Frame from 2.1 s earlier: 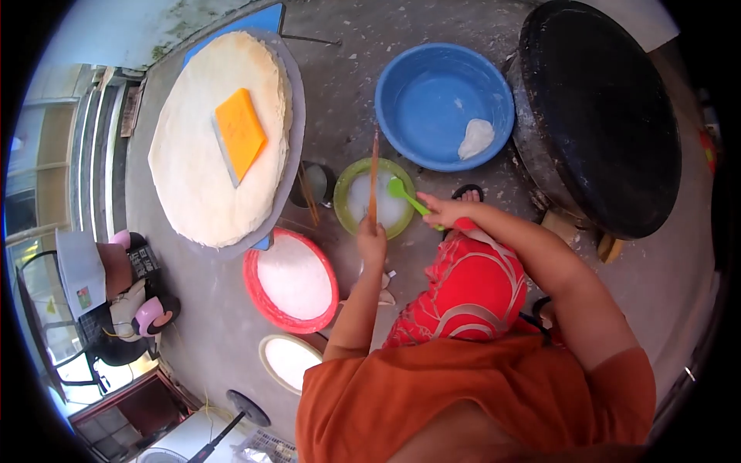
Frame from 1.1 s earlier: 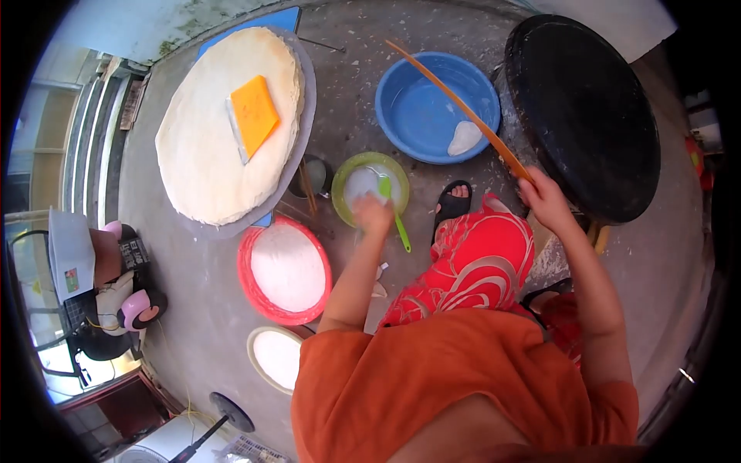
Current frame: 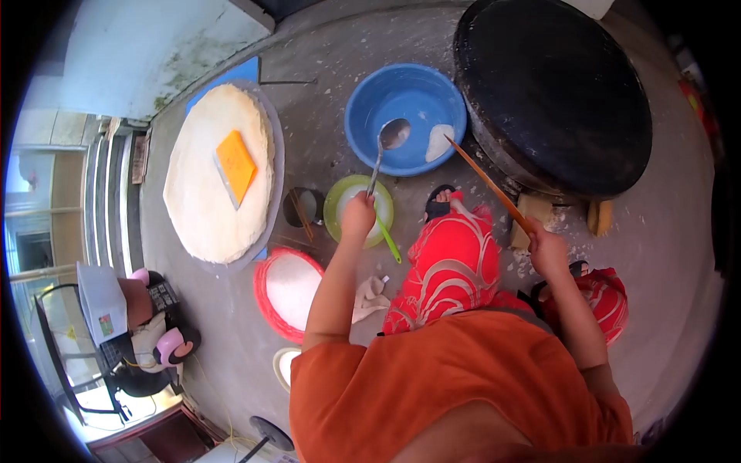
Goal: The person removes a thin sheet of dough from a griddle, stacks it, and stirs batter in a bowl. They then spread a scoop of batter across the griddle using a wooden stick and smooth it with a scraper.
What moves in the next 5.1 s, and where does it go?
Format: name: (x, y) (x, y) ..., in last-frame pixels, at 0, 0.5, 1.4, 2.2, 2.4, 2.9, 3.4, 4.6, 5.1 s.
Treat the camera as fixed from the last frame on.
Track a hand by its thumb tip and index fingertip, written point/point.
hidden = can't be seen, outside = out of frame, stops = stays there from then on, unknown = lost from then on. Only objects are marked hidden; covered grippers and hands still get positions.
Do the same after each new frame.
long wooden spreading stick: (494, 189) (498, 184) (509, 189) (510, 193) (510, 192) (510, 192) (509, 192) (509, 174) (561, 139)
metal ladle: (376, 171) (421, 159) (426, 151) (405, 180) (430, 177) (427, 171) (432, 160) (410, 182) (448, 80)
lump of white dough: (439, 142) (441, 145) (452, 155) (444, 167) (450, 162) (450, 162) (451, 158) (427, 128) (455, 15)
left hand: (371, 196)/(369, 195) (413, 171)/(410, 174) (422, 166)/(419, 175) (396, 200)/(391, 205) (425, 192)/(428, 200) (419, 194)/(416, 197) (424, 177)/(419, 181) (394, 199)/(406, 206) (434, 97)/(453, 104)
right hand: (534, 236)/(529, 219) (541, 238)/(533, 213) (547, 246)/(543, 223) (548, 249)/(544, 227) (548, 248)/(544, 226) (548, 248)/(544, 225) (549, 248)/(544, 225) (552, 243)/(551, 230) (588, 224)/(591, 201)

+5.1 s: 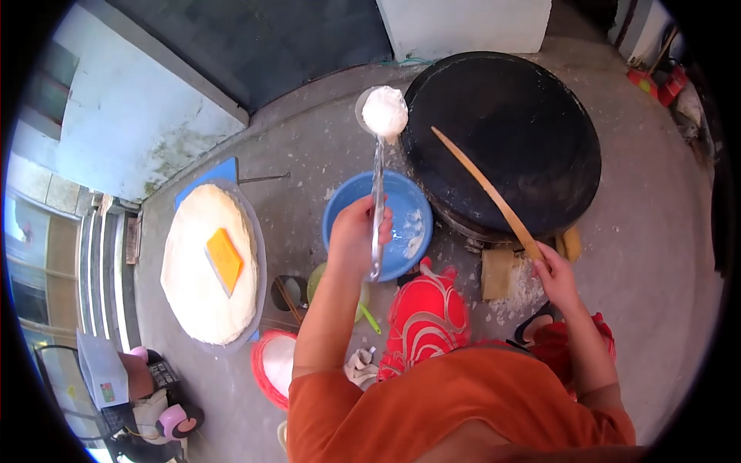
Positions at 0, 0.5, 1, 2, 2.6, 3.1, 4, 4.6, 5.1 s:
long wooden spreading stick: (496, 197) (478, 157) (488, 155) (473, 133) (489, 123) (466, 121) (494, 113) (522, 100) (506, 103)
metal ladle: (379, 179) (422, 145) (420, 134) (394, 173) (386, 222) (385, 224) (378, 228) stops
lump of white dough: (384, 112) (419, 99) (432, 101) (440, 94) (452, 78) (459, 73) (484, 64) (507, 62) (521, 64)
left hand: (368, 196)/(386, 198) (429, 159)/(433, 159) (430, 159)/(430, 155) (387, 203)/(404, 189) (382, 244)/(392, 232) (382, 244)/(392, 234) (375, 245)/(384, 235) stops
right hand: (535, 264)/(535, 243) (521, 204)/(516, 181) (528, 195)/(521, 173) (503, 166)/(495, 146) (509, 150)/(504, 133) (496, 153)/(487, 134) (511, 150)/(510, 129) (531, 133)/(534, 115) (518, 140)/(521, 119)

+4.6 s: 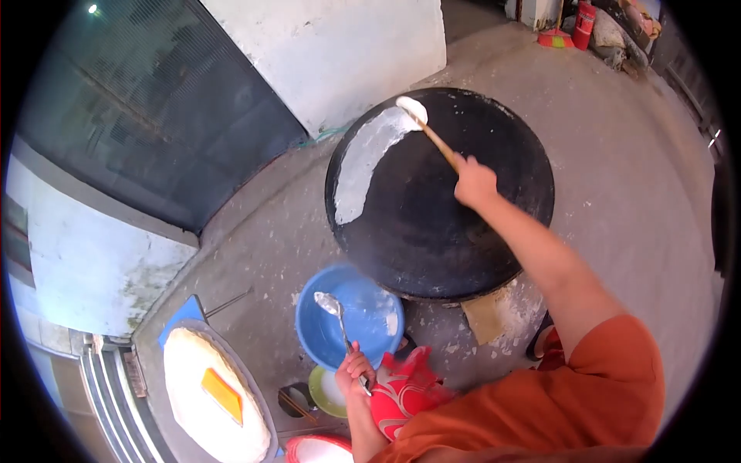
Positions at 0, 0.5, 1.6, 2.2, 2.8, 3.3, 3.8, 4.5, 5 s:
long wooden spreading stick: (441, 146) (425, 158) (496, 147) (496, 137) (511, 147) (456, 178) (457, 175) (434, 215) (438, 242)
metal ladle: (345, 336) (343, 333) (330, 344) (344, 346) (342, 347) (343, 349) (342, 350) (339, 355) (337, 362)
lump of white dough: (411, 111) (426, 106) (474, 106) (461, 111) (435, 132) (405, 159) (392, 174) (375, 207) (363, 241)
left hand: (350, 352)/(354, 343) (348, 350)/(352, 342) (334, 358)/(340, 348) (349, 367)/(357, 353) (348, 368)/(359, 356) (347, 368)/(359, 357) (348, 370)/(361, 358) (346, 374)/(358, 362) (344, 377)/(356, 367)
right hand: (463, 178)/(459, 157) (452, 192)/(447, 167) (529, 194)/(524, 179) (515, 155)/(505, 148) (529, 174)/(524, 166) (493, 191)/(485, 185) (484, 196)/(479, 187) (465, 231)/(457, 223) (481, 253)/(471, 244)

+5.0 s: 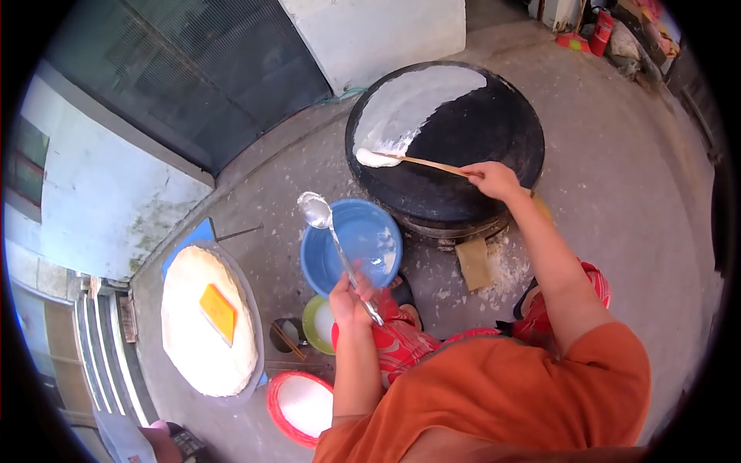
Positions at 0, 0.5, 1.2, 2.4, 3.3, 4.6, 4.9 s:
long wooden spreading stick: (438, 166) (444, 213) (400, 214) (443, 234) (478, 229) (549, 194) (529, 182)
metal ladle: (340, 253) (337, 259) (330, 263) (333, 269) hidden (373, 244) (377, 238)
lump of white dough: (376, 157) (376, 171) (383, 172) (442, 187) (477, 184) (520, 149) (523, 129)
left hand: (344, 270)/(357, 261) (339, 277)/(352, 267) (332, 283)/(345, 273) (334, 284)/(349, 274) unknown
right hand: (473, 178)/(465, 172) (479, 243)/(477, 230) (406, 254)/(410, 223) (441, 273)/(448, 239) (492, 260)/(486, 231) (563, 217)/(556, 197) (559, 194)/(552, 174)

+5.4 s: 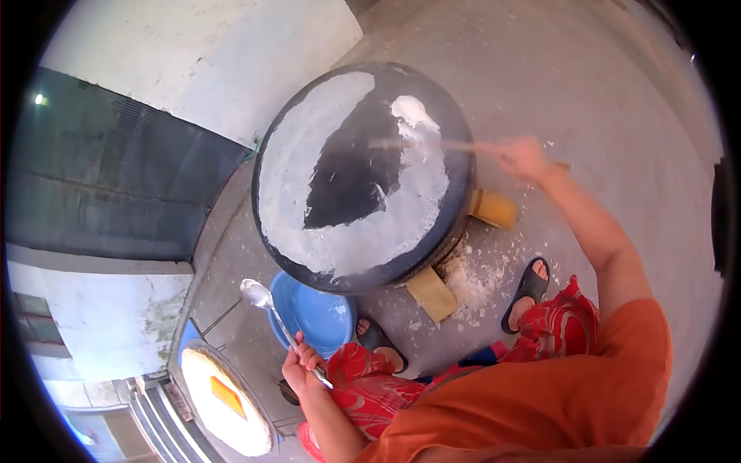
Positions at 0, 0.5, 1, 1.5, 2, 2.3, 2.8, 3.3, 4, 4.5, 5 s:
long wooden spreading stick: (469, 147) (455, 100) (414, 88) (416, 126) (431, 122) (366, 167) (367, 184) (354, 224) (348, 248) (365, 245) (406, 187)
metal ladle: (286, 332) (287, 325) (285, 321) (283, 329) (281, 343) stops
lump of white dough: (410, 111) (399, 91) (383, 80) (364, 100) (335, 141) (314, 159) (312, 179) (295, 232) (309, 213) (328, 191) (350, 155)
left hand: (291, 345)/(297, 334) (291, 341)/(298, 329) (289, 339)/(297, 326) (287, 348)/(295, 336) (286, 358)/(294, 348) stops
right hand: (495, 154)/(474, 143) (478, 116)/(455, 104) (437, 93)/(422, 88) (439, 135)/(430, 130) (442, 154)/(438, 145) (398, 174)/(392, 166) (399, 189)/(391, 180) (388, 221)/(378, 214) (381, 273)/(365, 258) (409, 254)/(391, 238) (438, 221)/(425, 202)

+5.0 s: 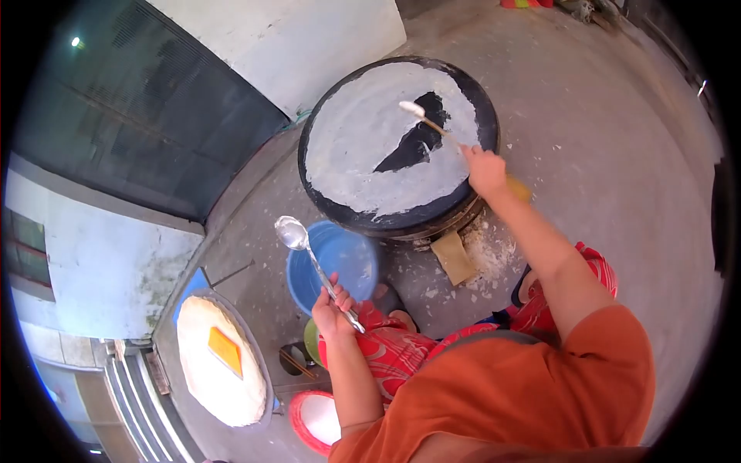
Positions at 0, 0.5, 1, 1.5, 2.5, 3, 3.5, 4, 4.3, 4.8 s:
long wooden spreading stick: (452, 139) (476, 135) (489, 135) (487, 147) (420, 211) (461, 184) (488, 162) (502, 159) (477, 182) (486, 189)
metal ladle: (320, 271) (321, 270) (323, 266) (326, 267) (326, 270) (325, 272) (328, 269) (330, 269) (337, 267) (367, 262)
lump of white dough: (412, 109) (445, 92) (438, 105) (420, 129) (388, 180) (418, 156) (460, 128) (448, 141) (437, 164) (424, 180)
left hand: (321, 287)/(333, 275) (323, 285)/(334, 273) (325, 281)/(338, 270) (327, 282)/(339, 271) (328, 283)/(340, 274) (326, 286)/(339, 276) (328, 283)/(341, 273) (331, 283)/(344, 274) (337, 285)/(351, 278) (370, 285)/(380, 281)
right hand: (474, 168)/(465, 152) (491, 160)/(487, 148) (508, 143)/(500, 140) (492, 161)/(487, 154) (455, 224)/(440, 209) (481, 210)/(470, 192) (507, 194)/(503, 177) (523, 174)/(515, 167) (508, 195)/(500, 187) (495, 217)/(491, 208)

